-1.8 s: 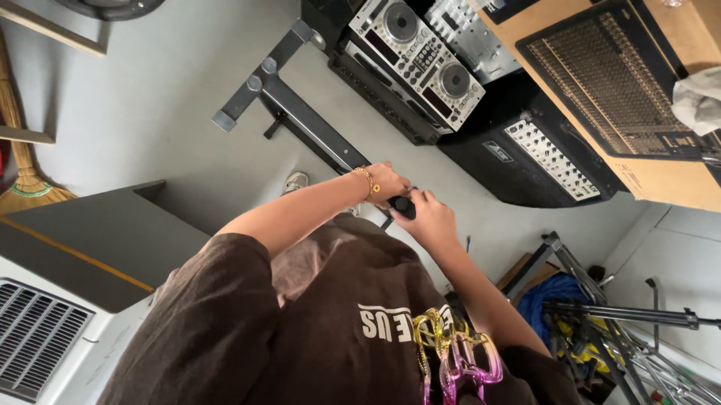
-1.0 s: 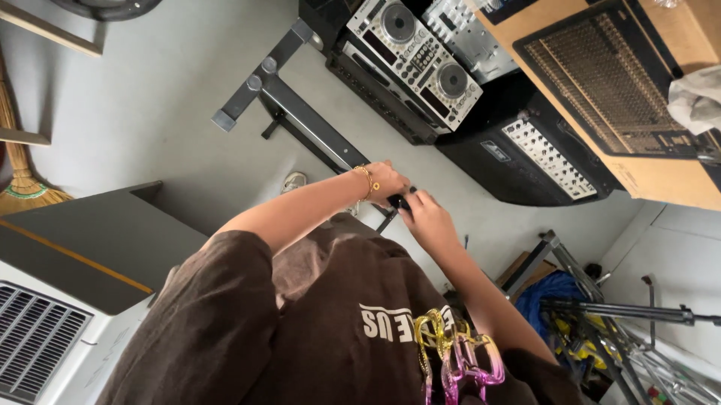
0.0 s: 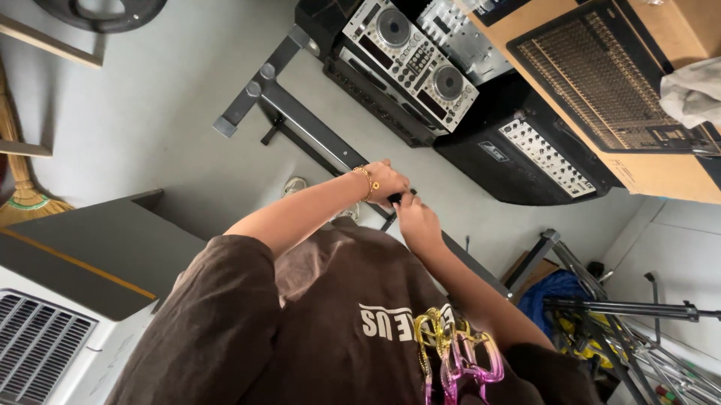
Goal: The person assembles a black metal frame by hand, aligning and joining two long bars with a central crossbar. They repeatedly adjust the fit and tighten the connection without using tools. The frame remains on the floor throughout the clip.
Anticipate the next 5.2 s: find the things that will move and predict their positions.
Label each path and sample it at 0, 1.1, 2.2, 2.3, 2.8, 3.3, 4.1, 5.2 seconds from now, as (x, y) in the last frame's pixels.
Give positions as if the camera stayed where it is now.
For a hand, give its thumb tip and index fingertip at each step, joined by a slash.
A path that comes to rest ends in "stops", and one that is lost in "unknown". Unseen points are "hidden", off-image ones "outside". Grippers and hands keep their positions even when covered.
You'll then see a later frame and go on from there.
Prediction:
black screw knob: (397, 198) hidden (393, 207) (391, 209) (393, 205) (392, 208) (392, 205) (380, 206)
left hand: (385, 206)/(401, 196) (376, 214)/(393, 199) (381, 212)/(389, 201) (376, 215)/(390, 205) (380, 213)/(389, 202) (377, 213)/(385, 202) (380, 218)/(386, 197) (372, 213)/(385, 200)
right hand: (394, 206)/(409, 204) (408, 235)/(419, 216) (400, 211)/(405, 212) (400, 214)/(404, 223) (397, 214)/(402, 214) (402, 215)/(405, 209) (406, 207)/(404, 198) (406, 237)/(417, 216)

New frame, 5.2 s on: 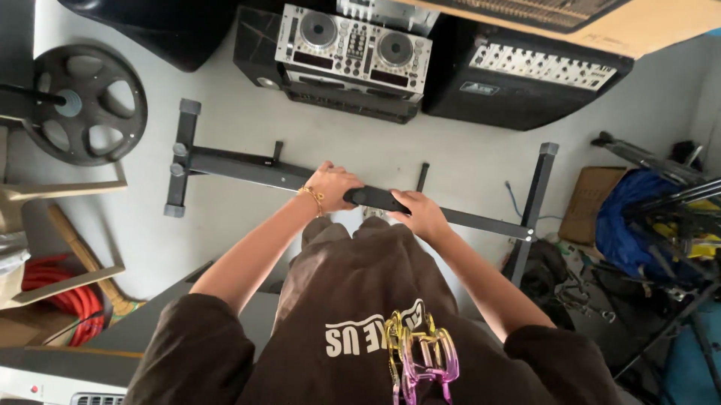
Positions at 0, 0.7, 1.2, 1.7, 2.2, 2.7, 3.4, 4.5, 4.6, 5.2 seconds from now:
black screw knob: hidden hidden hidden hidden hidden (412, 191) (394, 195) stops
left hand: (350, 207)/(358, 189) (362, 211)/(375, 189) (362, 210)/(375, 190) (368, 209)/(375, 196) (369, 199)/(384, 185) (373, 199)/(385, 181) (378, 202)/(380, 190) (379, 205)/(388, 188) stops
right hand: (388, 215)/(391, 191) (390, 214)/(388, 193) (390, 217)/(388, 197) outside outside (406, 194)/(400, 181) (390, 197)/(404, 184) (398, 198)/(403, 189) (392, 193)/(407, 191) (407, 205)/(402, 193)

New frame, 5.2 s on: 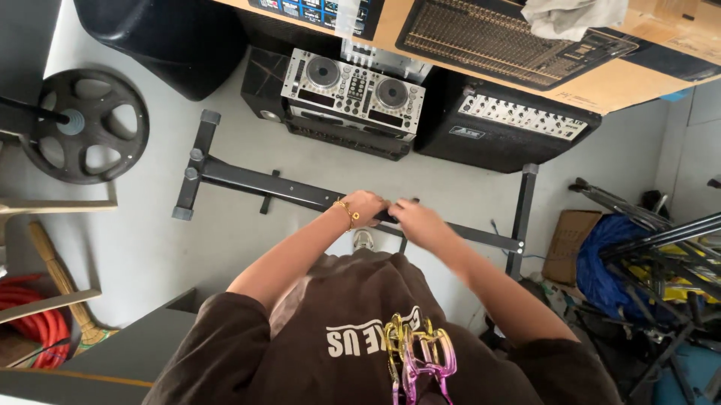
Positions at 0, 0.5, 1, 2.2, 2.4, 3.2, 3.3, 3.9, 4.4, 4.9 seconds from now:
left hand: (375, 223)/(381, 210) (376, 224)/(383, 209) (377, 224)/(383, 210) (380, 216)/(386, 205) (382, 218)/(385, 206) (380, 216)/(385, 204) (380, 218)/(384, 205) (384, 219)/(388, 191) (384, 213)/(382, 195) (380, 213)/(379, 199)
right hand: (402, 225)/(397, 214) (399, 217)/(401, 208) (386, 227)/(396, 209) (393, 208)/(409, 206) (397, 213)/(401, 200) (394, 213)/(408, 204) (397, 204)/(416, 209) (395, 210)/(410, 206) (389, 209)/(410, 212) (405, 228)/(411, 208)

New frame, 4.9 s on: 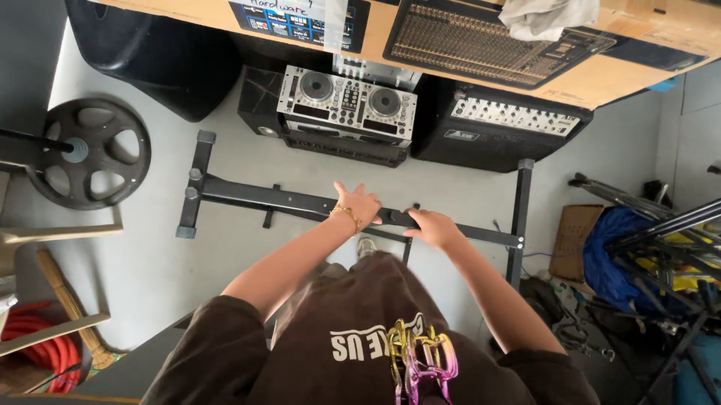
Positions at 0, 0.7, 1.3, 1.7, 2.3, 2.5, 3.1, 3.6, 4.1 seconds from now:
black screw knob: (399, 218) (394, 216) (396, 217) (392, 215) (394, 215) (394, 215) (388, 216) (389, 211) (386, 210)
right hand: (404, 235)/(410, 215) (395, 228)/(406, 203) (410, 231)/(413, 212) (388, 213)/(411, 218) (388, 220)/(395, 210) (387, 228)/(396, 207) (399, 221)/(398, 212) (392, 210)/(409, 216) (396, 211)/(399, 206)

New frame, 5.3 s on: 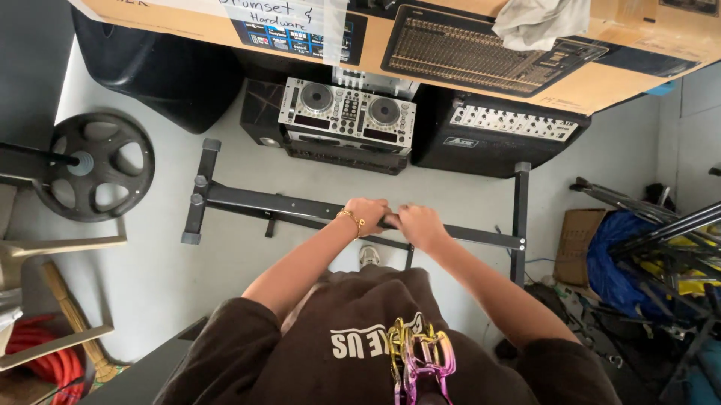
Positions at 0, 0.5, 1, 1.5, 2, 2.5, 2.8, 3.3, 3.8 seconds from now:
right hand: (386, 217)/(405, 219) (397, 223)/(400, 216) (382, 212)/(409, 225) (400, 225)/(394, 217) (385, 218)/(410, 224) (397, 229)/(398, 211) (396, 225)/(401, 212) (401, 235)/(391, 213) (385, 236)/(389, 217)

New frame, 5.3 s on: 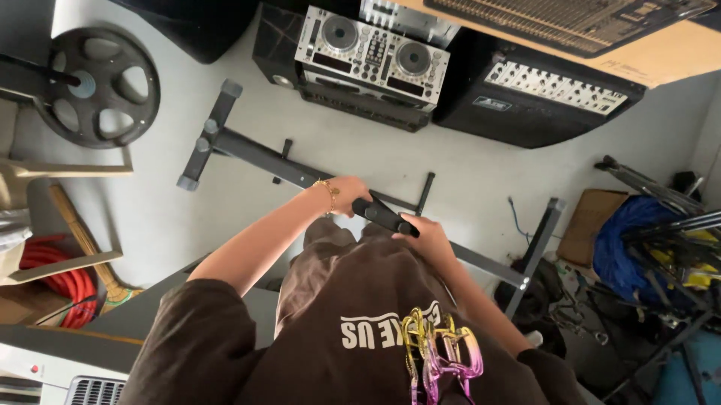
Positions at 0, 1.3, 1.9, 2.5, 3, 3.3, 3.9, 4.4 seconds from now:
black screw knob: (362, 207) (377, 203) stops
left hand: (350, 218)/(368, 204) (373, 213)/(380, 198) (376, 212)/(384, 181) (374, 213)/(377, 186) (369, 228)/(375, 197) (371, 225)/(373, 196) stops
right hand: (393, 240)/(401, 214) (376, 227)/(385, 198) (375, 208)/(378, 194) (380, 204)/(386, 198) (388, 220)/(399, 202) (405, 209)/(421, 223) (409, 208)/(419, 222) (408, 203)/(425, 227)

